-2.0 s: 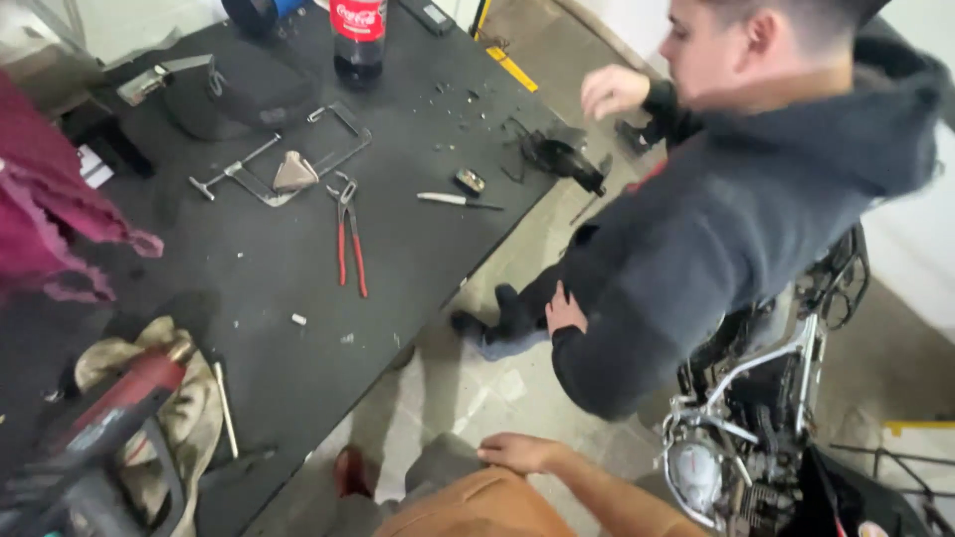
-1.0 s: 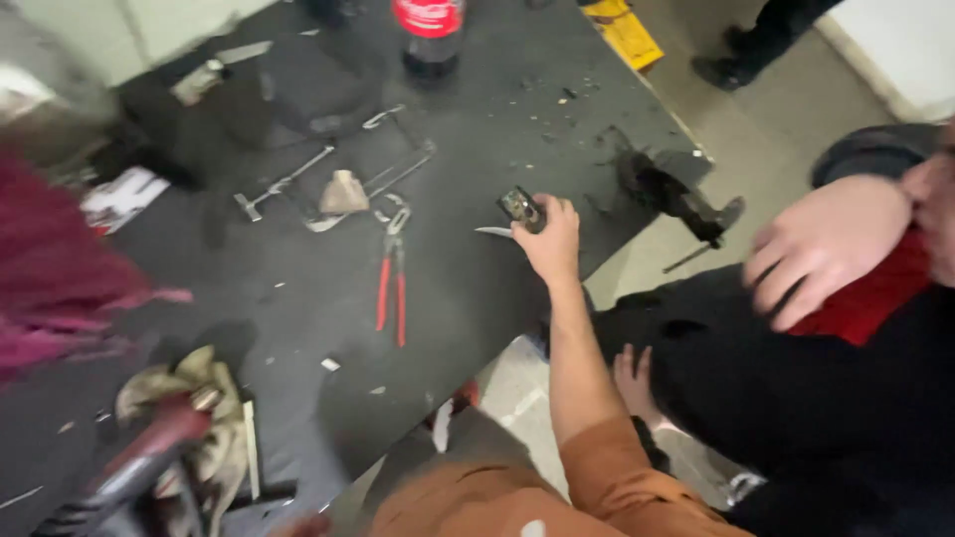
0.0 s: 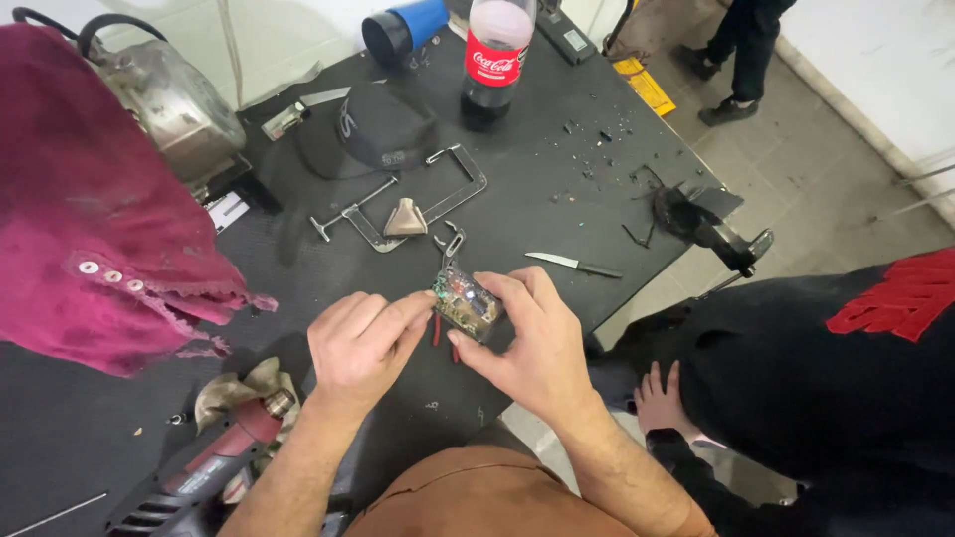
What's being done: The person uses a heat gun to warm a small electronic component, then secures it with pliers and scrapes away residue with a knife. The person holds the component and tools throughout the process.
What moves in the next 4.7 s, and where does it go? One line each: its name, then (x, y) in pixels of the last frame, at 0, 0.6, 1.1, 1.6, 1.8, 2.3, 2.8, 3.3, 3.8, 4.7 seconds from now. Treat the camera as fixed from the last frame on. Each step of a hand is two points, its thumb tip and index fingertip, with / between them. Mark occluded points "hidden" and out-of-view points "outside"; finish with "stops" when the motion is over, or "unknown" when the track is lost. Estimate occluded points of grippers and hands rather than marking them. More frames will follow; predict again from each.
small black electronic module with exposed circuit board: (467, 303) (469, 311) (471, 316) (473, 318) (463, 321) (457, 325) (457, 323) (458, 327) stops
left hand: (427, 310)/(426, 298) (411, 332)/(437, 308) (406, 333)/(420, 321) (389, 326)/(371, 288) (415, 351)/(391, 325) (415, 358)/(402, 319) (415, 362)/(411, 324) (407, 368)/(399, 337) (409, 372)/(397, 339) (409, 376)/(397, 340)
right hand: (460, 337)/(480, 278) (460, 345)/(479, 284) (456, 353)/(474, 291) (464, 357)/(474, 296) (464, 356)/(472, 298) (456, 358)/(461, 300) (456, 354)/(460, 302) (449, 356)/(456, 303) (446, 360)/(455, 307) (448, 363)/(450, 312)

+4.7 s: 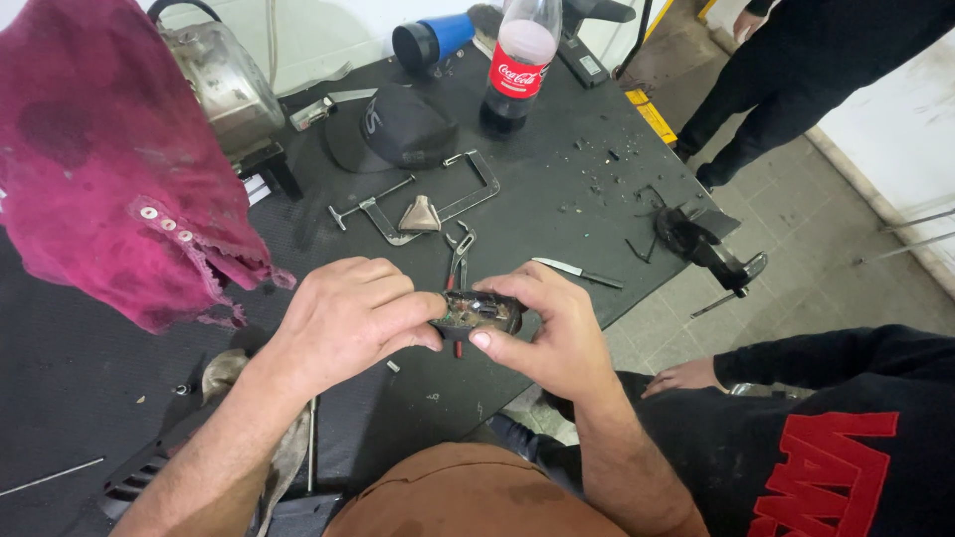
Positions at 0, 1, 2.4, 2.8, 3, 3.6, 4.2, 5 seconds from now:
small black electronic module with exposed circuit board: (477, 315) (464, 311) (426, 361) (423, 345) (416, 330) (420, 351) (425, 348) (415, 342)
left hand: (438, 349)/(431, 313) (427, 354)/(420, 312) (402, 376)/(417, 306) (401, 352)/(412, 295) (390, 340)/(401, 283) (388, 363)/(405, 295) (396, 364)/(407, 296) (394, 355)/(402, 295)
right hand: (476, 339)/(480, 292) (469, 334)/(476, 284) (438, 433)/(442, 367) (434, 460)/(432, 354) (515, 439)/(516, 384) (494, 417)/(504, 402) (492, 297)/(498, 316) (443, 424)/(435, 345)

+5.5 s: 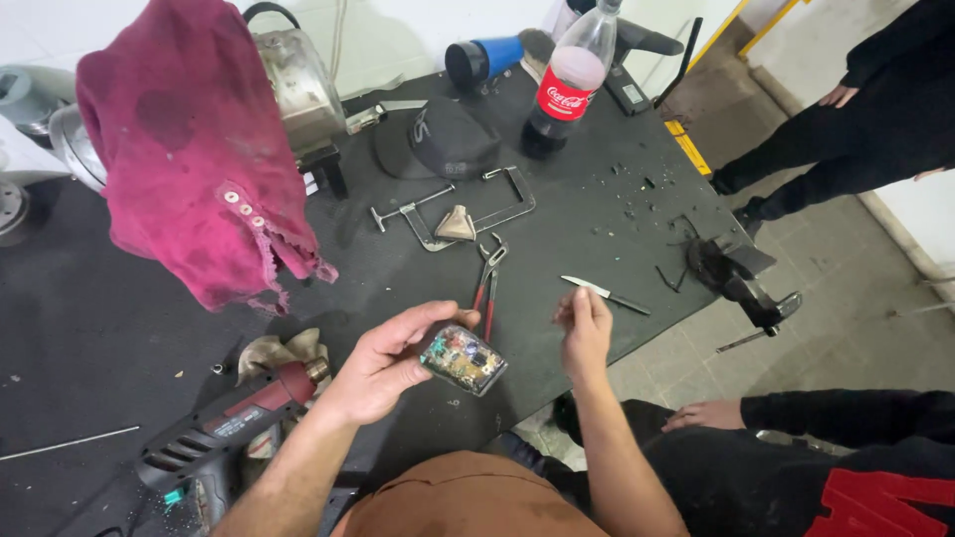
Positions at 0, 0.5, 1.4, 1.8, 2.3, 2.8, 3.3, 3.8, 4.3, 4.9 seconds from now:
small black electronic module with exposed circuit board: (463, 359) (468, 361) (462, 354) (462, 352) (460, 351) (461, 352) (459, 352) (457, 345) (467, 353) (452, 335)
left hand: (433, 370)/(451, 308) (438, 379)/(456, 320) (437, 365)/(449, 306) (436, 363)/(448, 303) (434, 361)/(448, 300) (433, 360)/(448, 302) (429, 362)/(446, 302) (431, 352)/(450, 301) (446, 359)/(456, 309) (433, 348)/(436, 295)
right hand: (578, 302)/(565, 312) (556, 325)/(550, 340) (552, 325)/(547, 339) (550, 325)/(545, 338) (549, 325)/(544, 339) (550, 328)/(544, 341) (550, 327)/(545, 341) (534, 316)/(537, 310) (474, 345)/(469, 325) (511, 331)/(518, 319)

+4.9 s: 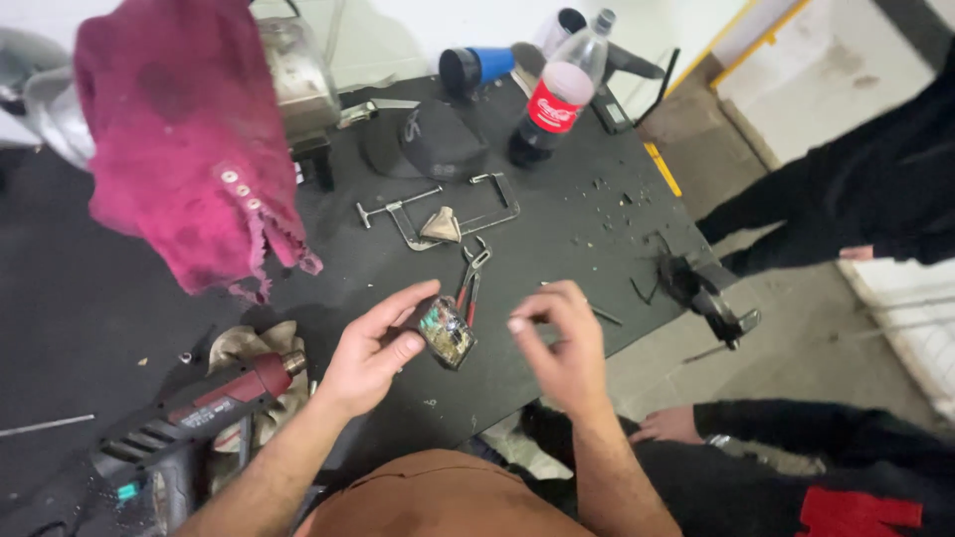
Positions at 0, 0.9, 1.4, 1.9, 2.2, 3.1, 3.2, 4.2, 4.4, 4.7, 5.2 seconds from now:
small black electronic module with exposed circuit board: (445, 331) (436, 351) (407, 328) (381, 308) (388, 429) (274, 526) outside outside outside outside (187, 486)
red and dark gray corded heat gun: (191, 418) (191, 418) (191, 418) (191, 418) (191, 418) (191, 418) (191, 418) (191, 418) (246, 328) (274, 353) (339, 433)
left hand: (425, 343)/(430, 290) (433, 344)/(443, 304) (420, 347)/(434, 304) (357, 287)/(383, 273) (383, 386)/(406, 382) unknown
right hand: (506, 329)/(513, 318) (449, 341)/(454, 324) (540, 288)/(542, 308) (470, 343)/(474, 344) (444, 396)/(452, 385) (407, 438)/(404, 428) (397, 468)/(390, 458) (243, 412)/(273, 375) (280, 391)/(328, 347) (326, 401)/(348, 374) (370, 525)/(380, 477)

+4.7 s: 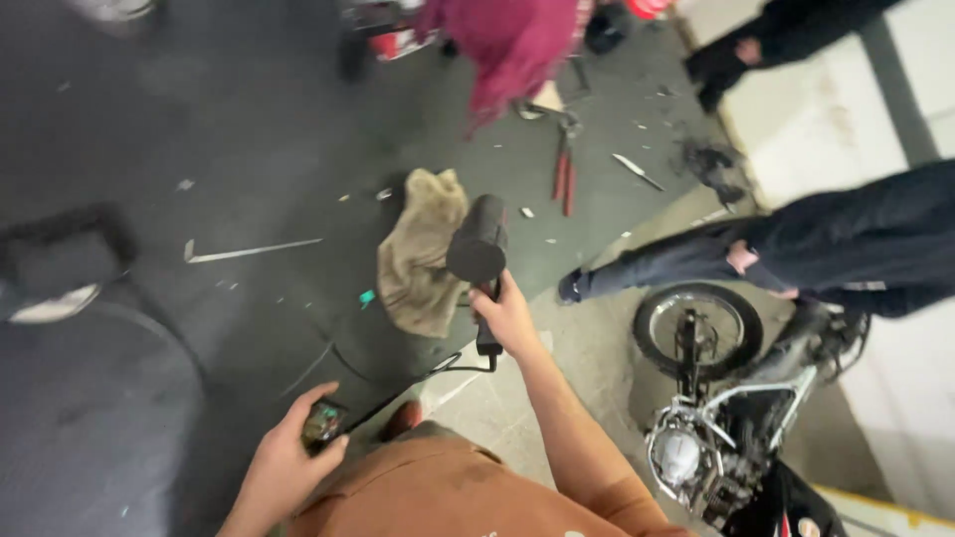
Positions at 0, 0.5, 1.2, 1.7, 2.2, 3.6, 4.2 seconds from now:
small black electronic module with exposed circuit board: (322, 425) (391, 351) (524, 334) (627, 278) (662, 207) stops
red and dark gray corded heat gun: (479, 243) (620, 300) (731, 360) (852, 320) (904, 225) (755, 209) (747, 203)
left hand: (345, 439)/(332, 385) (407, 370)/(401, 320) (539, 354)/(538, 312) (640, 293)/(638, 261) (673, 220)/(660, 196) (642, 244)/(624, 248) (631, 258)/(615, 264)
right hand: (473, 295)/(481, 275) (571, 381)/(557, 351) (645, 429)/(637, 415) (760, 378)/(741, 360) (835, 293)/(799, 276) (735, 257)/(735, 255) (737, 247)/(740, 251)

